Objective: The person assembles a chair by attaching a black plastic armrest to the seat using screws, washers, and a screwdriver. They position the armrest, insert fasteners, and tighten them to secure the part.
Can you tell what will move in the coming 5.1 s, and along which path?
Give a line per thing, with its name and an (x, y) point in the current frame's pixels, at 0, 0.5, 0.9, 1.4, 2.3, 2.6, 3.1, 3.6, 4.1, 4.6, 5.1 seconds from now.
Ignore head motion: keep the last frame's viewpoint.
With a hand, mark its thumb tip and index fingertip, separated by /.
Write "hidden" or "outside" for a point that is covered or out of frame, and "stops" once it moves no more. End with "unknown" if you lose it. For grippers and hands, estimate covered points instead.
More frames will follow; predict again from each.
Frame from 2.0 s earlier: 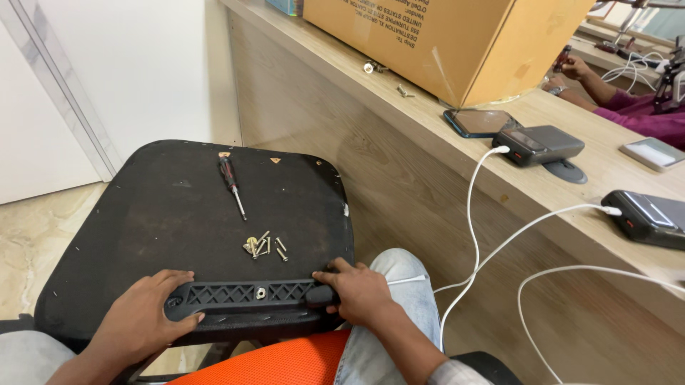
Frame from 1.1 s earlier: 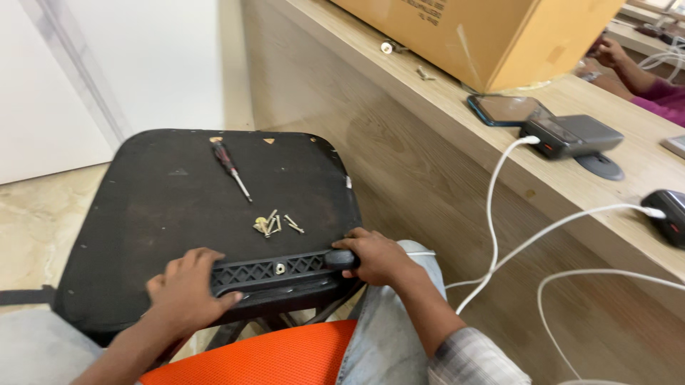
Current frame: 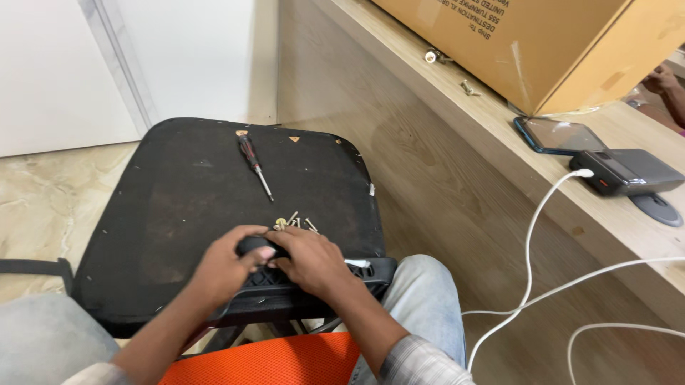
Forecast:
black plastic armrest: (280, 278) (285, 277) (282, 278) (281, 274) (297, 277) (290, 279) (284, 277) stops
large black-handled screwdriver: (268, 249) (212, 235) (221, 251) (208, 252) stops
metal screw: hidden hidden hidden hidden (337, 259) (330, 254) (314, 261) (311, 259) (309, 258) (310, 260) (292, 255)
metal washer: hidden hidden hidden hidden hidden hidden hidden hidden hidden (260, 220) (284, 250)
left hand: (269, 247)/(263, 230) (174, 219)/(164, 227) (189, 239)/(171, 233) (278, 246)/(269, 229) (299, 277)/(298, 260) (289, 261)/(288, 247) (277, 235)/(276, 219) (286, 235)/(279, 217) (281, 230)/(279, 225) (263, 221)/(263, 220) (282, 252)/(280, 247)
right hand: (271, 262)/(264, 231) (309, 255)/(304, 246) (303, 248)/(303, 228) (315, 250)/(304, 230) (338, 247)/(341, 251) (336, 255)/(336, 241) (323, 254)/(315, 252) (321, 252)/(313, 250) (319, 252)/(311, 253) (317, 244)/(313, 233) (292, 258)/(288, 244)

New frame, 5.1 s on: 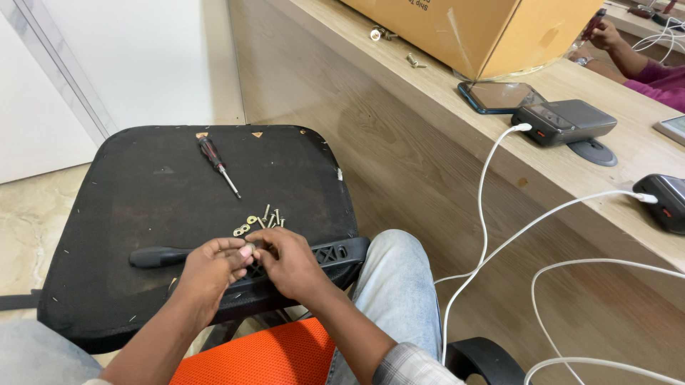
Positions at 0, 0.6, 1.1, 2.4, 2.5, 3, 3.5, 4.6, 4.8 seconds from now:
metal screw: (255, 250) (262, 262) (262, 229) hidden hidden hidden (225, 245) stops
metal washer: (249, 248) (256, 264) hidden (273, 237) hidden hidden hidden (259, 235) (259, 235)
left hand: (247, 250)/(246, 246) (258, 262)/(260, 258) (257, 243)/(251, 244) (244, 243)/(237, 224) (244, 242)/(243, 227) (241, 240)/(235, 235) (238, 236)/(236, 234) (223, 293)/(216, 278) (229, 320)/(222, 307)
right hand: (254, 252)/(249, 240) (256, 264)/(250, 256) (269, 235)/(265, 228) (267, 240)/(274, 220) (263, 242)/(266, 224) (244, 250)/(248, 233) (253, 235)/(253, 221) (220, 302)/(224, 295) (229, 328)/(227, 313)

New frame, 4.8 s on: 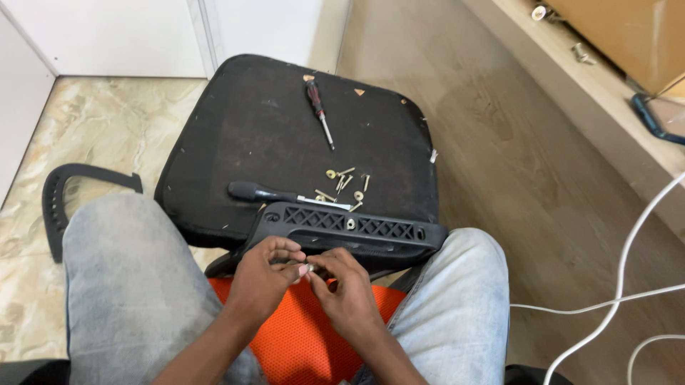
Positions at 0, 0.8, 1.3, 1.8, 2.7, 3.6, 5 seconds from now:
black plastic armrest: (336, 222) (352, 226) (348, 222) (338, 217) (331, 220) (331, 225) (311, 223)
left hand: (304, 266)/(299, 251) (344, 245)/(341, 205) (306, 236)/(292, 199) (285, 255)/(255, 198) (280, 247)/(258, 200) (274, 247)/(245, 199) (261, 227)/(236, 210)
right hand: (307, 275)/(306, 259) (428, 229)/(426, 217) (443, 210)/(441, 201) (348, 183)/(352, 182) (348, 183)/(357, 164) (431, 267)/(429, 227) (303, 264)/(316, 219)

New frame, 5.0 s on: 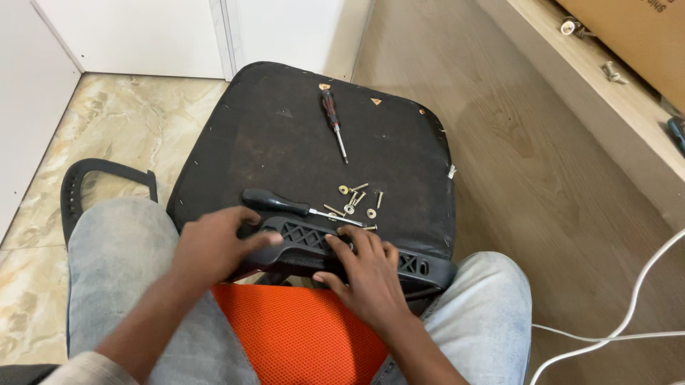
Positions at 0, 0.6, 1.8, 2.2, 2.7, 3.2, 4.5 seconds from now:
black plastic armrest: (326, 243) (348, 250) (356, 249) (354, 249) (353, 250) (363, 270) (354, 245)
black chair seat: (319, 169) (333, 173) (332, 178) (331, 175) (329, 178) (331, 175) (323, 168)
left hand: (274, 241)/(250, 222) (236, 170)/(194, 177) (228, 180)/(193, 172) (227, 180)/(192, 168) (230, 179)/(196, 164) stops
right hand: (315, 282)/(330, 236) (299, 258)/(308, 221) (304, 254)/(306, 221) (305, 256)/(306, 221) (306, 259)/(305, 226) (326, 279)/(320, 245) (314, 250)/(308, 225)

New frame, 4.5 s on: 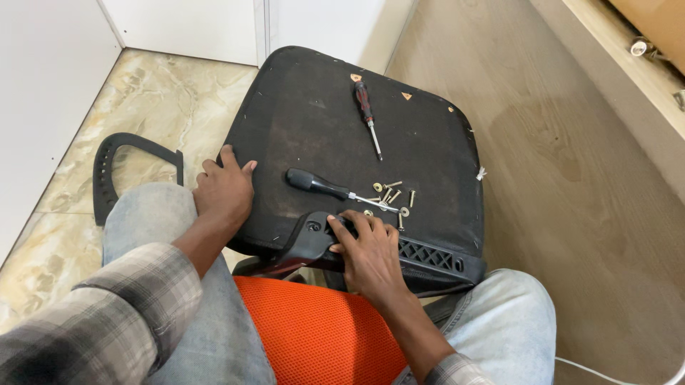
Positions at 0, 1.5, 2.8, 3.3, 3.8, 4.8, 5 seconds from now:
black plastic armrest: (375, 244) (383, 233) (377, 232) (377, 232) (375, 234) stops
metal washer: (405, 212) (405, 212) (405, 212) (413, 207) (410, 205) (322, 215) (308, 219)
left hand: (253, 165)/(224, 149) (249, 169)/(220, 154) (314, 252)/(306, 194) (318, 262)/(307, 186) (317, 263)/(304, 181) stops
right hand: (334, 245)/(330, 219) (341, 240)/(332, 218) (333, 245)/(337, 213) (399, 215)/(412, 217) (411, 207)/(420, 203) (331, 220)/(324, 211) (317, 225)/(313, 222)

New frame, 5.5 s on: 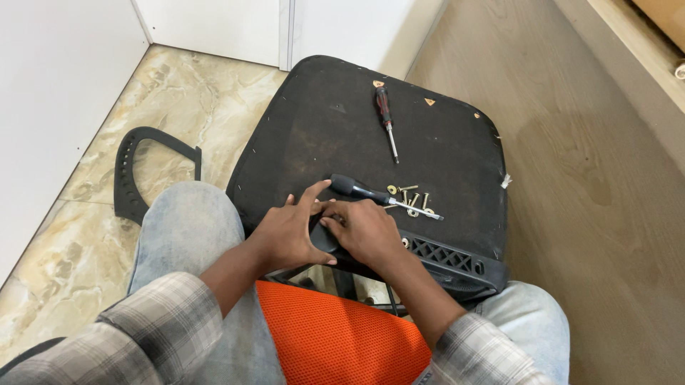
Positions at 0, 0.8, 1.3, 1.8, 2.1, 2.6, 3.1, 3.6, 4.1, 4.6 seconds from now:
metal screw: (390, 206) (390, 206) (390, 206) (390, 206) (390, 206) (390, 206) (390, 206) (354, 211) (334, 218) (328, 220)
right hand: (325, 226)/(325, 221) (325, 216)/(329, 215) (343, 245)/(332, 228) (328, 225)/(330, 222) (331, 238)/(325, 224) (326, 226)/(328, 222) (334, 245)/(326, 226) (358, 216)/(348, 209) (334, 217)/(332, 202) (330, 219)/(329, 212)

